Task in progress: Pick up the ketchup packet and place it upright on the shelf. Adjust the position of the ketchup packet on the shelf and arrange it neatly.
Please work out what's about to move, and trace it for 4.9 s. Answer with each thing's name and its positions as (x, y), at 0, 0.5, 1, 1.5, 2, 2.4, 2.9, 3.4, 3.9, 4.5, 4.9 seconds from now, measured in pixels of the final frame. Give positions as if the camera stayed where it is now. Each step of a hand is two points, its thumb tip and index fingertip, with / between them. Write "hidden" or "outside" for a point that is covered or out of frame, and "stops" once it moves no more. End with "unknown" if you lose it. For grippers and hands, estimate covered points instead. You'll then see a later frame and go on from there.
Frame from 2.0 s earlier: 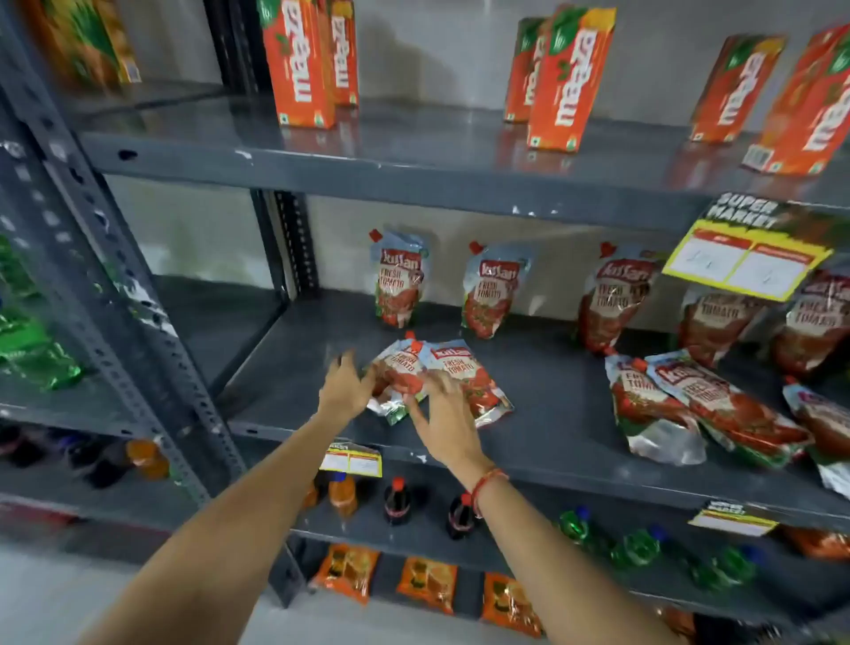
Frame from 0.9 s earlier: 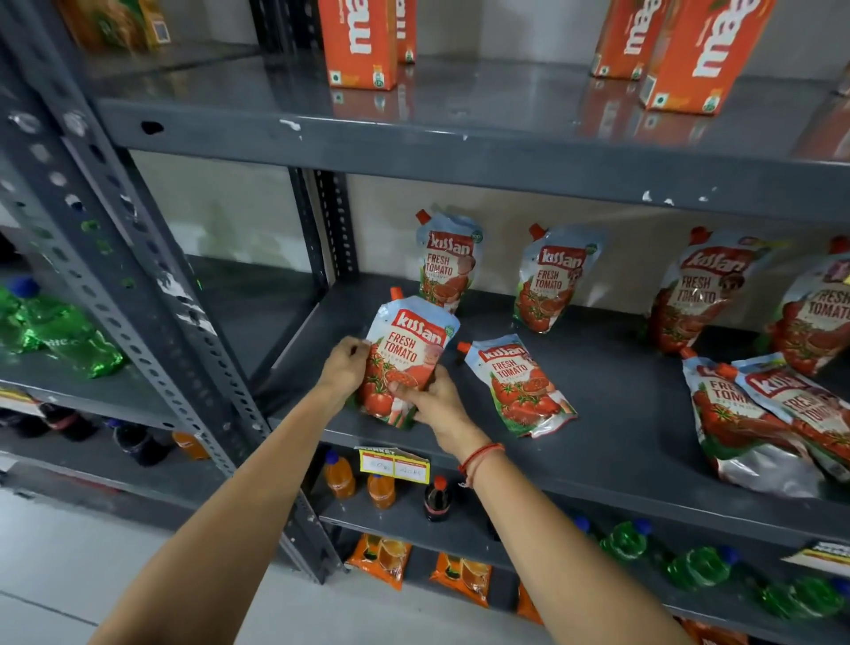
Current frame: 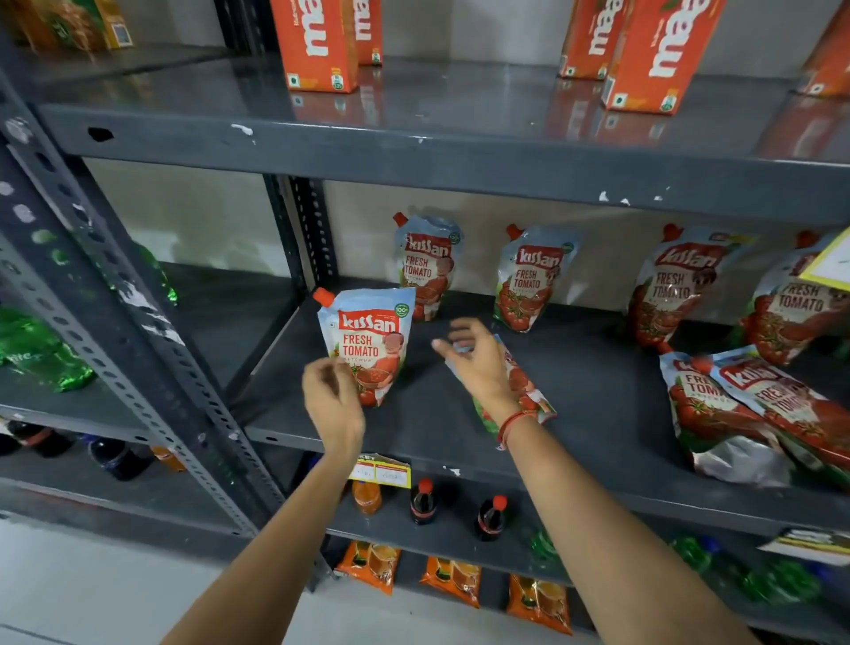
small Kissan ketchup pouch: (518, 392) (500, 395) (512, 352) (506, 361) stops
large Kissan ketchup pouch: (717, 423) (717, 423) (717, 423) (717, 423) (726, 422) (687, 430) (666, 422) (682, 372) (663, 366) stops
large Kissan ketchup pouch: (781, 403) (781, 403) (781, 403) (781, 403) (781, 403) (781, 403) (781, 403) (781, 403) (781, 403) (770, 431) (800, 418)
left hand: (340, 362)/(341, 362) (489, 374)/(482, 386) (470, 331)/(477, 335) (482, 372)/(470, 366) (709, 406)/(679, 409) (673, 423)/(646, 431) (654, 378)/(654, 392) (671, 318)/(683, 330) (661, 333)/(634, 318) (752, 411)/(710, 406) (782, 384)/(771, 385)
right hand: (435, 342)/(451, 328) (489, 385)/(506, 392) (493, 369)/(531, 348) (530, 382)/(562, 364) (779, 423)/(779, 447) (708, 433)/(697, 444) (715, 400)/(690, 411) (733, 327)/(712, 328) (787, 304)/(772, 313) (787, 418)/(826, 422) (849, 402)/(845, 412)

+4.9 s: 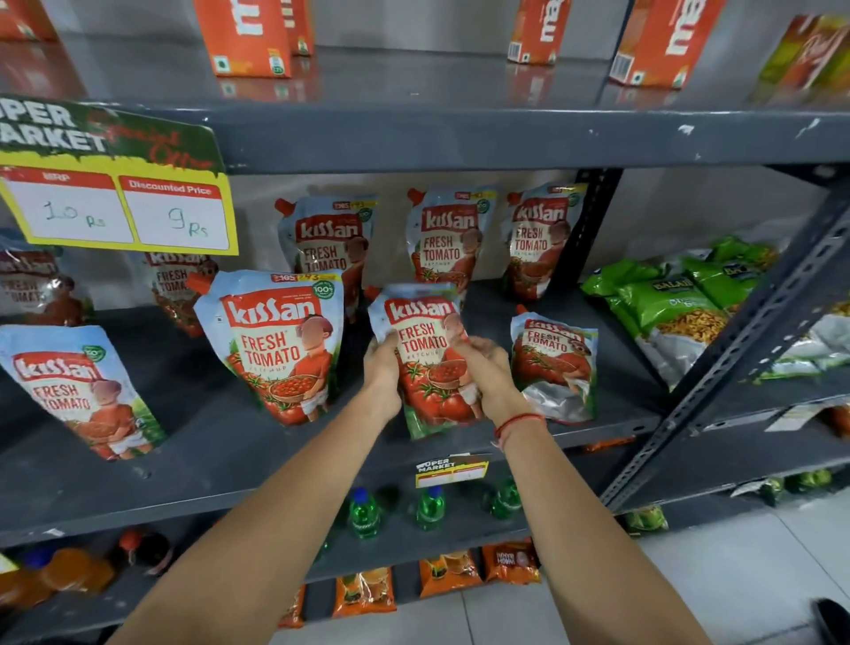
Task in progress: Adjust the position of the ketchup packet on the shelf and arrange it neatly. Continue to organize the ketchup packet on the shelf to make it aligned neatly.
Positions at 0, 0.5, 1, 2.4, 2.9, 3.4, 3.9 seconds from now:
large Kissan ketchup pouch: (428, 359) (436, 334) (431, 329) stops
large Kissan ketchup pouch: (552, 364) (552, 364) (552, 364) (593, 319) (588, 324) (591, 318) (612, 327)
left hand: (398, 333)/(403, 335) (397, 287)/(409, 287) (461, 368)/(425, 333) (579, 269)/(574, 284) (570, 294)/(573, 295) (581, 388)/(554, 351) (600, 402)/(565, 363)
right hand: (444, 336)/(453, 344) (485, 264)/(491, 262) (577, 272)/(562, 287) (639, 264)/(630, 272) (631, 275)/(624, 273) (583, 355)/(589, 339) (607, 368)/(606, 359)

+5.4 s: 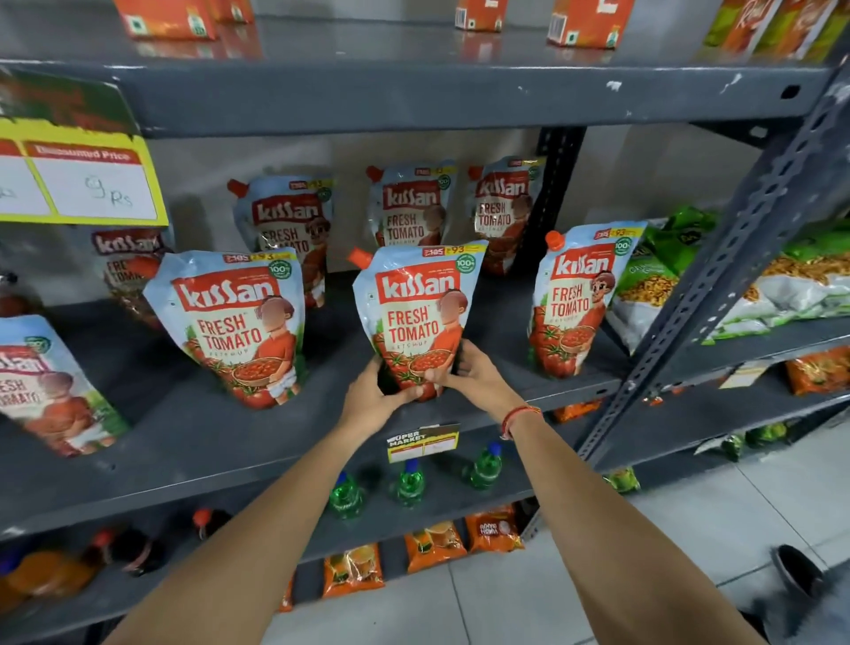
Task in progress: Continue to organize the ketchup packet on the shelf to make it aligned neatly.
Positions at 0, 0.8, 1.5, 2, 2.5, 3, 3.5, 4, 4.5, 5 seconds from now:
small Kissan ketchup pouch: (46, 388) (46, 388) (46, 388) (46, 388) (46, 388) (46, 388) (46, 388) (71, 394) (83, 406) (68, 409)
large Kissan ketchup pouch: (235, 327) (235, 327) (235, 327) (246, 329) (284, 352) (291, 352) (303, 350) stops
large Kissan ketchup pouch: (417, 319) (443, 325) stops
left hand: (426, 388)/(396, 354) (448, 397)/(414, 364) (262, 430)/(263, 409) (254, 403)/(230, 357) (276, 426)/(257, 380) (280, 425)/(259, 379) outside (71, 456)/(70, 433) (75, 470)/(77, 447) outside
right hand: (422, 376)/(437, 347) (446, 396)/(472, 361) (421, 409)/(435, 403) (263, 343)/(277, 335) (298, 397)/(310, 380) (304, 397)/(321, 375) (135, 451)/(158, 427) (88, 443)/(116, 412) (96, 456)/(122, 427) (68, 471)/(92, 468)

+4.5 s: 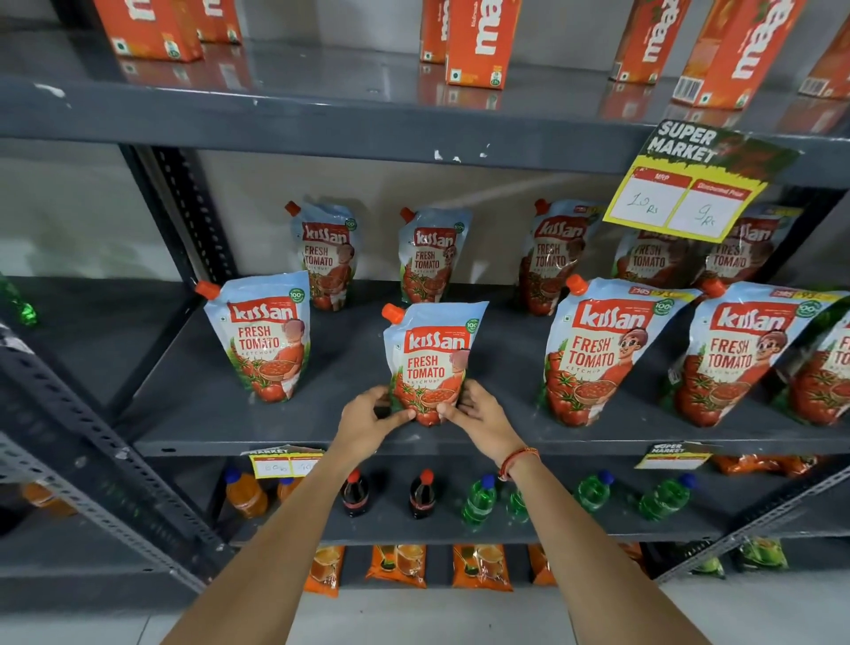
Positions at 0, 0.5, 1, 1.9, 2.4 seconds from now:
small Kissan ketchup pouch: (263, 336) (263, 336) (267, 336) (286, 358) (287, 358)
left hand: (415, 412)/(400, 394) (364, 393)/(357, 378) (242, 363)/(234, 353) (279, 409)/(263, 377) (281, 409)/(261, 376)
right hand: (436, 404)/(441, 385) (456, 409)/(466, 411) (278, 367)/(317, 332) (307, 397)/(319, 383) (308, 401)/(319, 384)

